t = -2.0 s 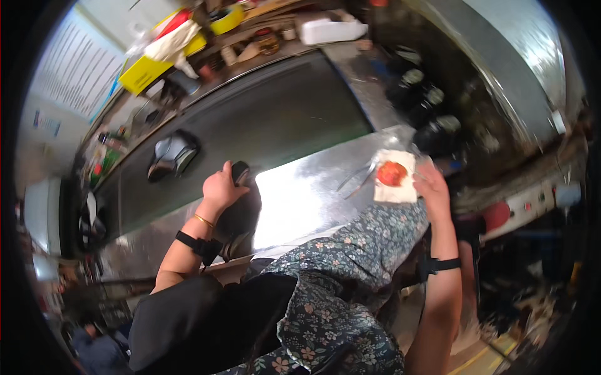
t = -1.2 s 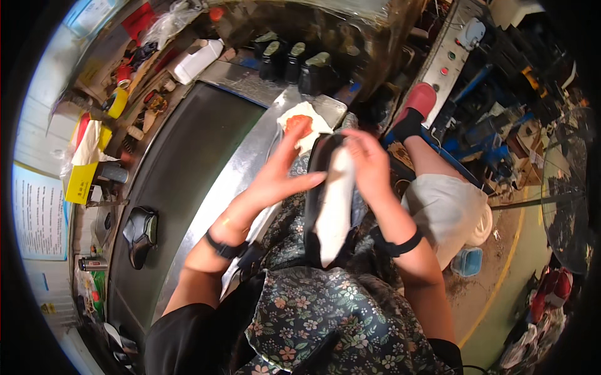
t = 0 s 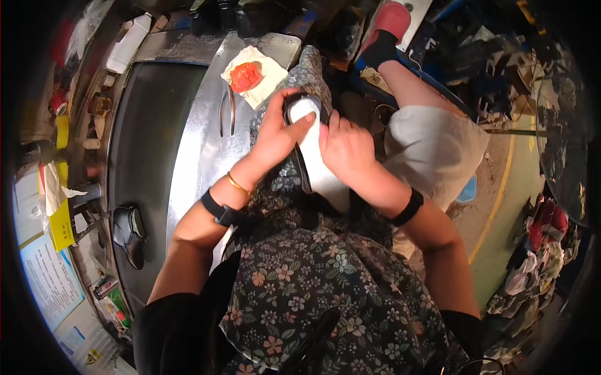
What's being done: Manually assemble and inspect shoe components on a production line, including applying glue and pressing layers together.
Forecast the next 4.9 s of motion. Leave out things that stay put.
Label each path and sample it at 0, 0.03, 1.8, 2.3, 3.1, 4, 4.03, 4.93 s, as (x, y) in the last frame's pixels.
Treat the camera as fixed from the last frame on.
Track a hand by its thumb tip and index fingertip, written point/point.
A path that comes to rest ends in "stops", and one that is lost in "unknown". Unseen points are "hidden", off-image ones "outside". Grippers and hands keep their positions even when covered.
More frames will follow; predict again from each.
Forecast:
black leather shoe on last: (317, 157) (318, 154) (304, 141) (296, 146) (292, 140) (298, 155) (298, 155) (179, 153)
left hand: (311, 115)/(301, 93) (311, 113)/(302, 91) (304, 114)/(285, 85) (273, 182)/(271, 153) (273, 140)/(260, 126) (303, 97)/(313, 83) (305, 96)/(314, 83) (137, 129)/(144, 109)
right hand: (322, 128)/(332, 118) (322, 125)/(331, 115) (310, 142)/(313, 123) (306, 152)/(313, 126) (294, 145)/(310, 123) (309, 90)/(298, 89) (309, 87)/(299, 87) (422, 130)/(416, 115)

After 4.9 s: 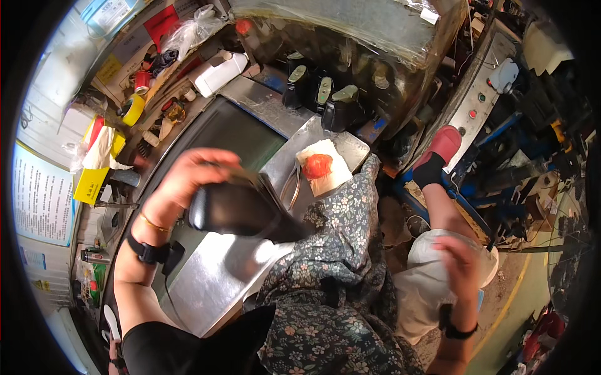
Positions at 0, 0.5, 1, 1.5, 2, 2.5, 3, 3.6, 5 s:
black leather shoe on last: (244, 208) (267, 90) (259, 81) stops
partly eaten red tomato: (316, 167) (316, 167) (317, 166) (401, 272) (432, 353) (454, 345) (477, 177) (430, 103) (452, 134)
left hand: (226, 174)/(236, 160) (268, 81)/(263, 70) (317, 181)/(308, 155) (355, 258)/(420, 219) outside/(471, 366) (441, 362)/(482, 353) (448, 146)/(509, 185) (410, 96)/(405, 96) (452, 146)/(445, 130)
right hand: (442, 255)/(441, 243) (483, 261)/(484, 256) (484, 259)/(484, 254) (484, 257)/(485, 252) (482, 261)/(483, 256) (488, 255)/(488, 250) (461, 180)/(464, 179) (463, 174)/(466, 172) (413, 163)/(411, 159)

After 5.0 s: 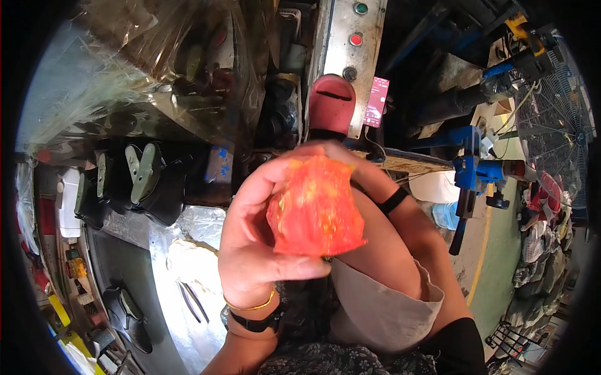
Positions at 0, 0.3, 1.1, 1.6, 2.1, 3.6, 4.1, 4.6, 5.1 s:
partly eaten red tomato: (316, 206) (346, 256) (371, 319) (393, 307) (418, 331) (341, 252) (350, 289) (390, 362) hidden
left hand: (323, 271)/(303, 155) (350, 337)/(354, 195) (325, 280)/(372, 245) (339, 348)/(398, 272) (358, 372)/(392, 337) (306, 326)/(300, 189) (314, 357)/(303, 208) outside/(367, 351) unknown
right hand: (300, 163)/(295, 155) (306, 159)/(301, 150) (311, 170)/(304, 164) (316, 164)/(309, 158) (315, 166)/(307, 159) (322, 161)/(312, 154) (429, 215)/(433, 205) (437, 204)/(444, 202) (439, 194)/(440, 191)

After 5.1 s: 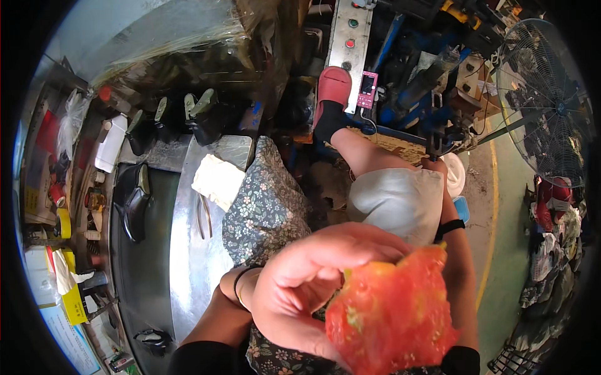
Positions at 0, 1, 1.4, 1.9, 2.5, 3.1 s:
partly eaten red tomato: (393, 311) (383, 343) (377, 355) (380, 361) (377, 361) (397, 346)
left hand: (332, 353)/(380, 250) (310, 369)/(387, 317) outside/(379, 343) outside/(383, 330) outside/(376, 348) (311, 251)/(390, 240)

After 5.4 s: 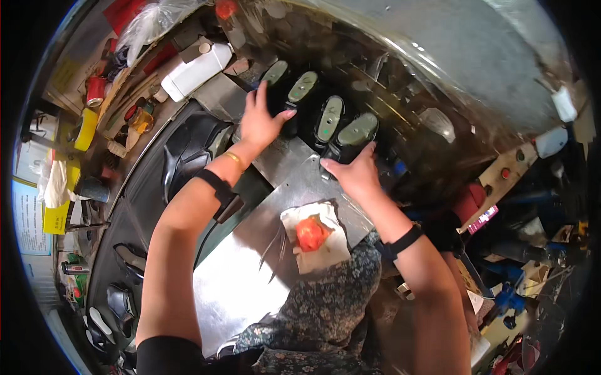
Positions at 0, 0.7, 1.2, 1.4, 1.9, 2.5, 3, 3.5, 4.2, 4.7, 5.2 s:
black leather shoe on last: (273, 86) (292, 68) stops
black leather shoe on last: (193, 150) (194, 147) (276, 276) (338, 367) (345, 366) (336, 351) (337, 343) (342, 356) (321, 348) (328, 358) (335, 364)
black leather shoe on last: (300, 101) (317, 84) stops
black leather shoe on last: (327, 127) (343, 93) stops
black leather shoe on last: (353, 141) (360, 115) stops
left hand: (292, 115)/(262, 80) (187, 188)/(168, 176) (241, 287)/(266, 271) (272, 334)/(302, 304) (384, 297)/(387, 303) (351, 327)/(360, 297) (350, 310)/(354, 279) (336, 297)/(361, 280) (294, 323)/(296, 300) (353, 310)/(362, 296) (350, 318)/(361, 292)
right hand: (324, 162)/(376, 142) (422, 326)/(423, 313) outside/(398, 366) outside/(418, 361) (343, 366)/(370, 351) (382, 339)/(362, 326) (351, 321)/(372, 312) (350, 340)/(361, 313) (317, 344)/(352, 323) (373, 333)/(378, 299) (378, 325)/(369, 306)

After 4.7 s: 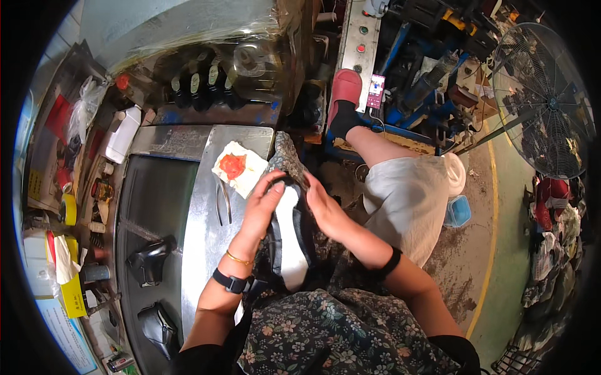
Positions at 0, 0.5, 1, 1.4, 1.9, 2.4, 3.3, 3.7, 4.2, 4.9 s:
black leather shoe on last: (287, 232) (295, 233) (300, 241) (252, 254) (135, 88) (163, 81) (163, 106) stops
black leather shoe on last: (150, 261) (150, 261) (150, 261) (150, 261) (150, 261) (155, 238) (159, 223) (146, 223) (248, 209) (290, 223)
left hand: (281, 186)/(285, 176) (286, 196)/(284, 176) (295, 220)/(279, 171) (234, 213)/(241, 206) (135, 113)/(128, 113) (151, 111)/(141, 113) (145, 210)/(145, 238) (149, 223)/(132, 231) (245, 280)/(221, 229) (288, 205)/(272, 171)
right hand: (307, 191)/(303, 175) (306, 184)/(289, 176) (292, 205)/(289, 170) (298, 298)/(266, 276) (447, 172)/(445, 165) (457, 169)/(455, 166) (443, 175)/(442, 167) (430, 172)/(429, 167) (252, 181)/(262, 116) (280, 194)/(279, 170)

